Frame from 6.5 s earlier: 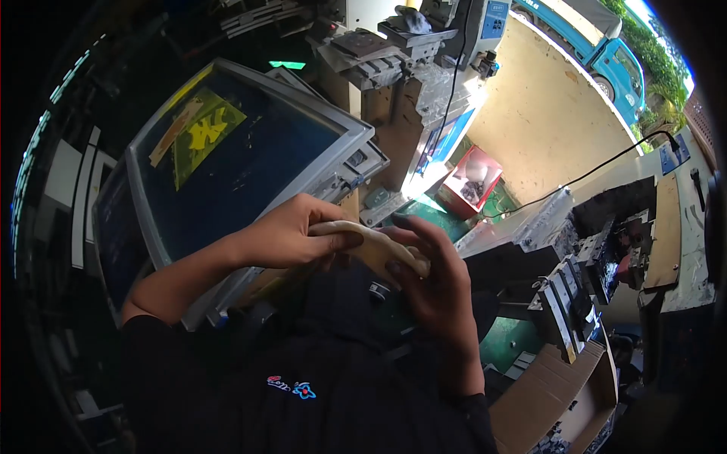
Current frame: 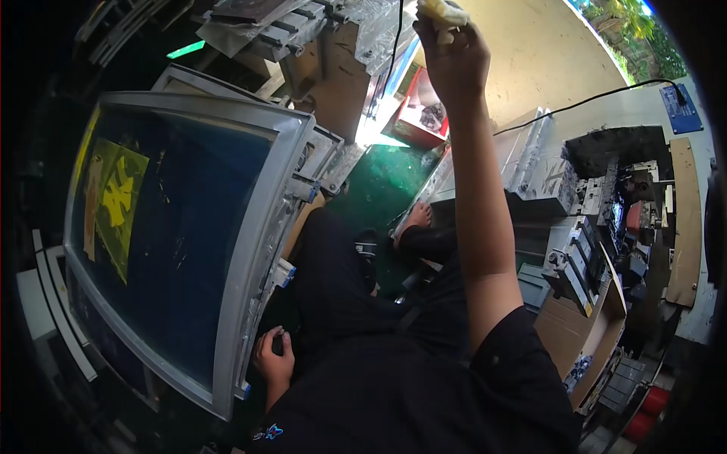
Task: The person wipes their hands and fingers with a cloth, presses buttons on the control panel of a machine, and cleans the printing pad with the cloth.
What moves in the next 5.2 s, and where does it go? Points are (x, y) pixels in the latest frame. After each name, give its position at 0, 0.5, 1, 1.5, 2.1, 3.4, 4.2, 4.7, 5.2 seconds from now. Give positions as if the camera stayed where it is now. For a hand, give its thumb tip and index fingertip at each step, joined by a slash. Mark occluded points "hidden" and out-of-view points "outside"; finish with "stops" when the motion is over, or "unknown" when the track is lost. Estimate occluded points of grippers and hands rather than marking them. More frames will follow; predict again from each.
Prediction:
small white wiping cloth: (443, 14) (434, 179) (453, 185) (462, 147) (449, 161) (466, 142) (476, 144) (454, 158) (441, 154)
left hand: (285, 335)/(280, 329) (290, 343)/(287, 338) (355, 302)/(368, 283) (426, 129)/(438, 130) (414, 121)/(438, 131) (407, 116)/(429, 119) (456, 182)/(456, 159) (445, 156)/(452, 153) (428, 141)/(446, 150)
right hand: (454, 14)/(433, 3) (442, 180)/(437, 168) (463, 188)/(458, 176) (466, 155)/(465, 145) (443, 162)/(442, 157) (469, 148)/(470, 140) (474, 148)/(474, 139) (461, 162)/(456, 151) (446, 159)/(444, 145)

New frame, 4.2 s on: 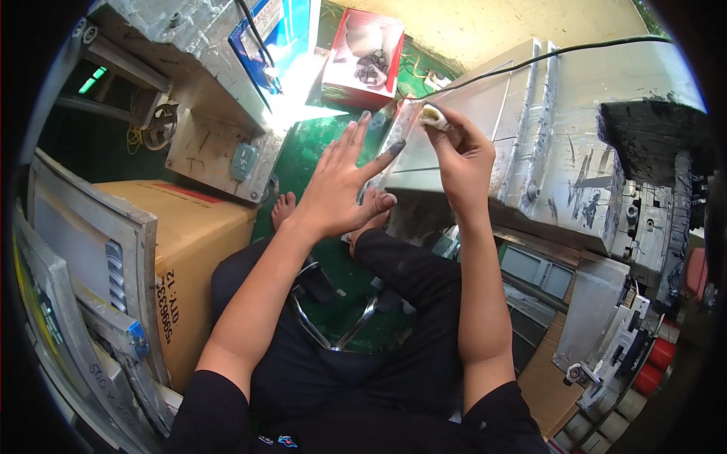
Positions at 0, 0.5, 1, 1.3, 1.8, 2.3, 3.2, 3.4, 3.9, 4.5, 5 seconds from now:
small white wiping cloth: (433, 117) (392, 151) (360, 154) (410, 117) (390, 129) (304, 171) (346, 143) (332, 146) (323, 115) (323, 125) (387, 155)
left hand: (399, 201)/(398, 150) (356, 175)/(384, 147) (311, 149)/(372, 142) (293, 133)/(369, 133) (256, 114)/(347, 105) (291, 122)/(369, 115) (234, 110)/(315, 83) (240, 107)/(309, 81) (316, 115)/(327, 98) (329, 126)/(333, 107) (385, 161)/(399, 143)
right hand: (430, 127)/(427, 108) (407, 156)/(393, 137) (373, 161)/(363, 136) (404, 131)/(406, 105) (395, 140)/(389, 122) (323, 178)/(308, 162) (351, 159)/(345, 144) (348, 164)/(341, 144) (347, 158)/(342, 129) (456, 122)/(409, 100) (433, 138)/(378, 128)

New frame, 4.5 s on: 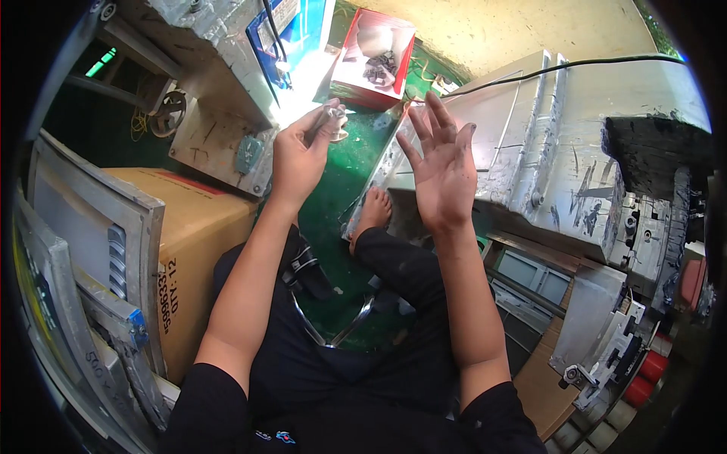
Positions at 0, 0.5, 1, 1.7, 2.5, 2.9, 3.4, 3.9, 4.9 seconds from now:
small white wiping cloth: (336, 121) (398, 155) (342, 126) (343, 135) (344, 126) (367, 133) (372, 135) (402, 149) (371, 149)
left hand: (343, 123)/(347, 104) (396, 161)/(410, 144) (354, 139)/(361, 126) (348, 129)/(362, 131) (340, 124)/(357, 118) (351, 126)/(376, 123) (362, 132)/(376, 144) (399, 166)/(405, 149) (372, 145)/(391, 152)
right hand: (468, 127)/(422, 102) (444, 141)/(389, 128) (380, 139)/(399, 113) (365, 160)/(362, 114) (422, 121)/(432, 107) (376, 152)/(400, 111) (390, 145)/(426, 111) (435, 129)/(383, 133) (382, 135)/(416, 105)

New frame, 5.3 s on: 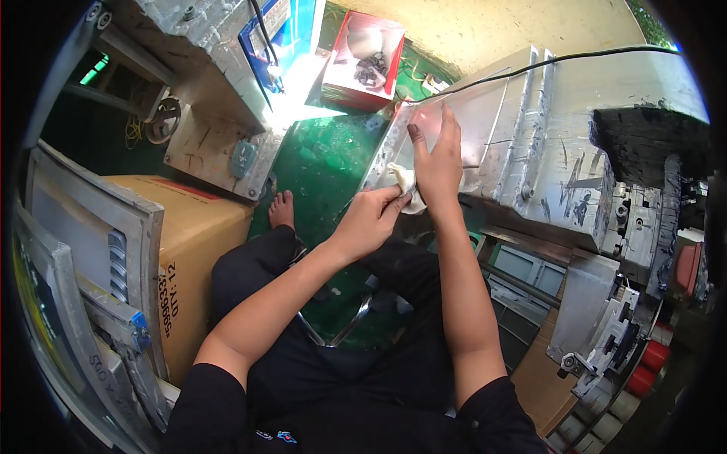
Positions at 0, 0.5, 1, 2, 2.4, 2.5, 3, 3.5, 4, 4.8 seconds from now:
small white wiping cloth: (404, 187) (393, 165) (323, 118) (387, 173) (362, 155) (326, 129) (388, 169) (365, 164) (425, 218) (454, 267)
left hand: (402, 194)/(400, 200) (388, 178)/(393, 162) (328, 129)/(331, 113) (364, 179)/(396, 165) (348, 151)/(360, 131) (325, 133)/(334, 110) (385, 179)/(403, 165) (362, 162)/(379, 145) (420, 245)/(445, 221) (442, 287)/(474, 275)
right hand: (416, 122)/(445, 107) (405, 129)/(418, 109) (497, 120)/(426, 80) (368, 162)/(391, 129) (437, 120)/(402, 116) (426, 121)/(373, 124) (438, 148)/(371, 144) (481, 135)/(423, 112) (460, 146)/(422, 138) (439, 145)/(412, 139)

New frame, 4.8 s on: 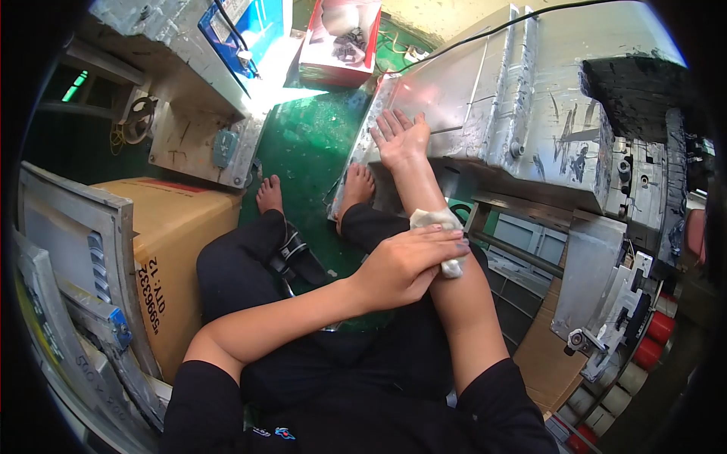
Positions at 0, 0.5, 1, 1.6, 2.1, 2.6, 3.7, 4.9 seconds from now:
small white wiping cloth: (441, 236) (402, 176) (310, 125) (313, 116) (312, 114) (320, 126) (470, 304) (310, 365)
left hand: (430, 259)/(464, 244) (389, 184)/(408, 159) (294, 114)/(312, 98) (293, 103)/(307, 89) (295, 101)/(310, 89) (310, 121)/(312, 110) (455, 313)/(474, 302) (304, 377)/(304, 358)
right hand: (419, 110)/(392, 107) (412, 99)/(380, 97) (410, 89)/(375, 87) (398, 161)/(401, 157) (431, 210)/(440, 189) (455, 297)/(462, 269) (532, 373)/(534, 346) (476, 381)/(399, 354)

